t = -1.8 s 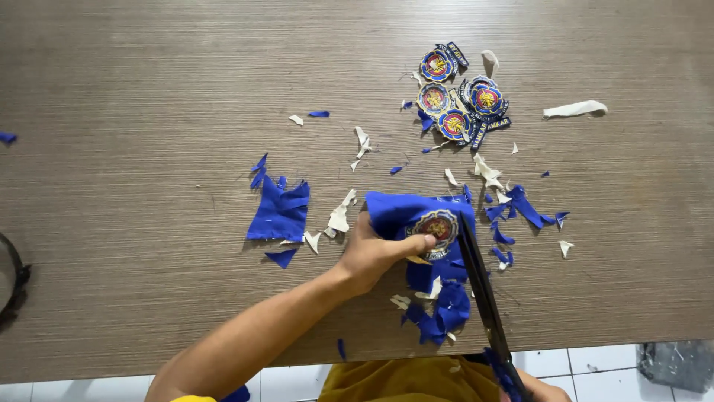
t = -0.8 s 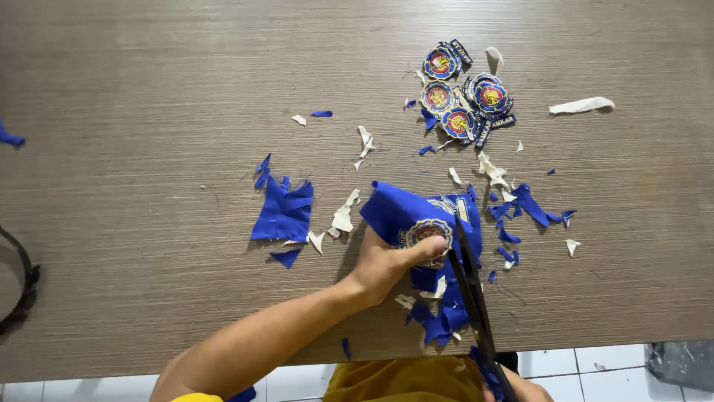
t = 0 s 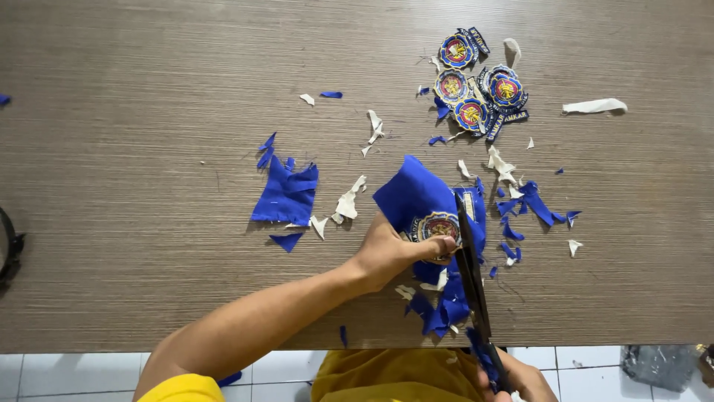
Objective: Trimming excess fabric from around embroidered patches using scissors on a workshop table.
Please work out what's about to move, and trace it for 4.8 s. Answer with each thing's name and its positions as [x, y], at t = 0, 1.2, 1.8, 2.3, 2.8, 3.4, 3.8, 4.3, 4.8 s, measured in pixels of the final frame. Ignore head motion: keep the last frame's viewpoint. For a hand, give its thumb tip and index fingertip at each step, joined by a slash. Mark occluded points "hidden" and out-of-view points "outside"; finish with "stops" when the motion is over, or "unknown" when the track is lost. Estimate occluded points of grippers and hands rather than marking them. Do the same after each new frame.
embroidered patch on blue fabric: [436, 232] [443, 233] [441, 232] [437, 236] [447, 243] [443, 241] [441, 241] [442, 248] [441, 248]
left hand: [454, 242]/[446, 220] [457, 246]/[450, 216] [455, 245]/[451, 220] [448, 241]/[453, 214] [457, 248]/[461, 219] [454, 247]/[457, 221] [452, 244]/[451, 220] [454, 253]/[454, 229] [452, 251]/[453, 229]

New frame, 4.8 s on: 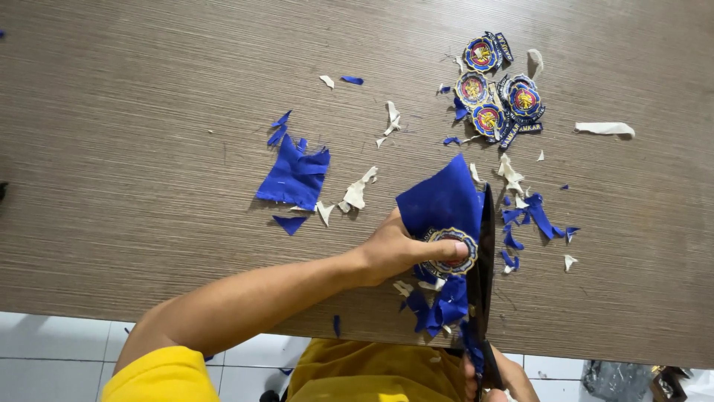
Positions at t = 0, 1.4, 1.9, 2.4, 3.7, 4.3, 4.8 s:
embroidered patch on blue fabric: [451, 247] [451, 219] [455, 231] [454, 234] [455, 245] stops
left hand: [462, 252]/[463, 229] [454, 226]/[448, 211] [459, 242]/[454, 224] [459, 242]/[453, 225] [461, 253]/[460, 242] [458, 249]/[452, 231] [456, 250]/[459, 220]

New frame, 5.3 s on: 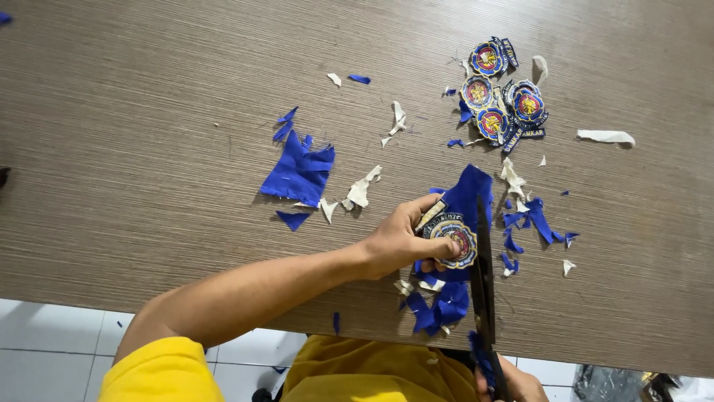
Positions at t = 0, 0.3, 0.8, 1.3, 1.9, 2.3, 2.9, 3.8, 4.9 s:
left hand: [461, 249]/[460, 225] [464, 251]/[462, 220] [465, 254]/[461, 236] [463, 251]/[455, 211] [463, 243]/[461, 228] [460, 245]/[458, 226] [461, 249]/[462, 227] [462, 251]/[463, 233] [460, 238]/[463, 213]
right hand: [484, 362]/[477, 381] [483, 350]/[472, 375] [488, 365]/[465, 379] [493, 370]/[470, 373] [489, 372]/[465, 365] [500, 373]/[473, 379] [498, 364]/[478, 371] [492, 372]/[468, 369] [510, 376]/[476, 372]

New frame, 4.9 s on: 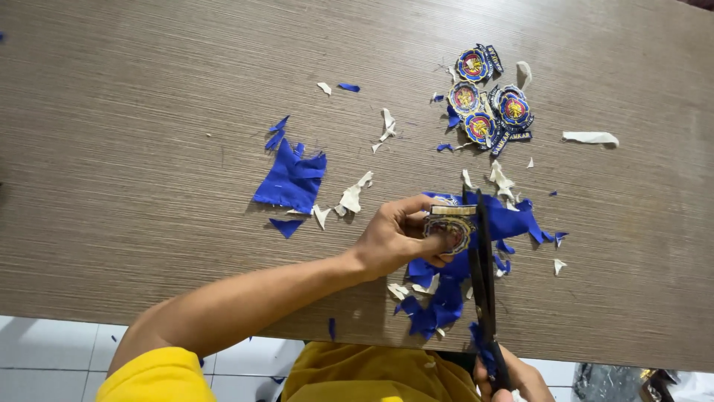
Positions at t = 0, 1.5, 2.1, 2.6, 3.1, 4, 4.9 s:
embroidered patch on blue fabric: [448, 233] [446, 232] [448, 246] [445, 237] [444, 234] [455, 257] [448, 253]
left hand: [452, 241]/[455, 216] [449, 241]/[441, 222] [455, 254]/[454, 245] [453, 250]/[453, 242] [451, 245]/[450, 242] [458, 265]/[459, 268] [454, 252]/[448, 256]
right hand: [506, 377]/[473, 374] [492, 366]/[470, 379] [489, 368]/[464, 372] [496, 367]/[473, 374] [485, 366]/[476, 383] [485, 372]/[457, 367] [489, 373]/[469, 378]

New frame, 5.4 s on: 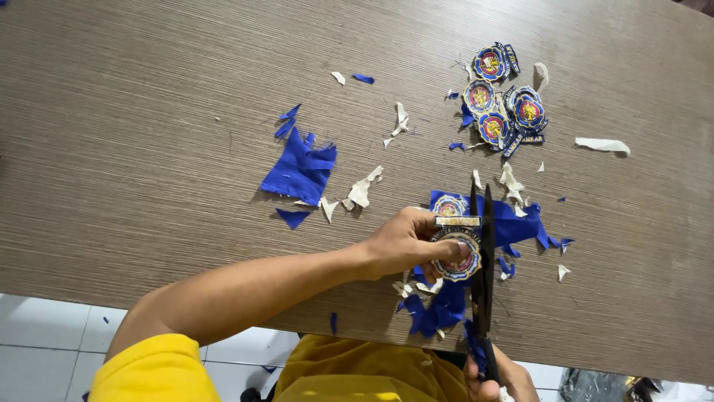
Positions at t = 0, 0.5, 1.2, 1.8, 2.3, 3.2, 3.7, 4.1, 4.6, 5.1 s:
large black scissors: [482, 296] [479, 296] [475, 297] [471, 298] [470, 301] [466, 293] [491, 294] [487, 318] [478, 309] [480, 301]
embroidered patch on blue fabric: [457, 254] [466, 264] [486, 265] [494, 262] [490, 265] [484, 259] [469, 244] [452, 226] [447, 237] [445, 247]
left hand: [465, 248]/[456, 255] [462, 240]/[462, 231] [466, 251]/[455, 250] [468, 254]/[441, 259] [468, 258]/[440, 256] [466, 254]/[436, 255] [465, 247]/[464, 222] [462, 222]/[456, 223] [462, 235]/[455, 242] [465, 238]/[448, 246]

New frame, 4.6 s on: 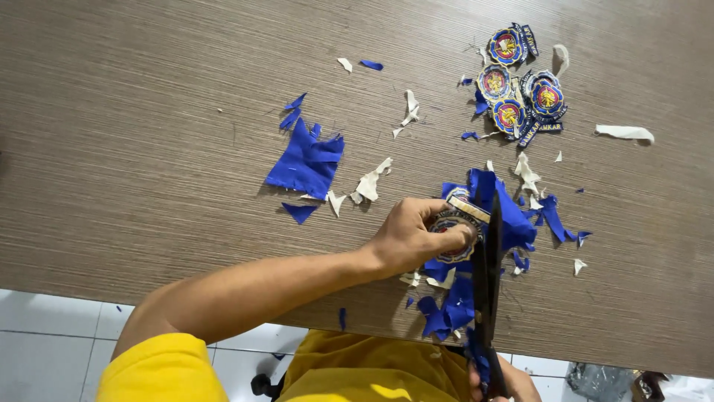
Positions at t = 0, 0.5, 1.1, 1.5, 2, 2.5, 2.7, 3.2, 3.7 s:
embroidered patch on blue fabric: [455, 234] [453, 245] [452, 242] [453, 242] [460, 251] [455, 242] [454, 241] [454, 242] [456, 235]
left hand: [471, 232]/[464, 239] [475, 236]/[456, 244] [474, 234]/[457, 242] [474, 234]/[457, 241] [472, 243]/[472, 235] [476, 236]/[457, 234] [475, 236]/[432, 235] [474, 240]/[456, 243] [473, 229]/[467, 233]
right hand: [480, 357]/[471, 374] [497, 372]/[469, 371] [497, 374]/[471, 375] [499, 379]/[476, 378] [501, 377]/[489, 378] [500, 377]/[494, 383] [495, 374]/[491, 381] [502, 381]/[481, 363] [486, 364]/[492, 372]

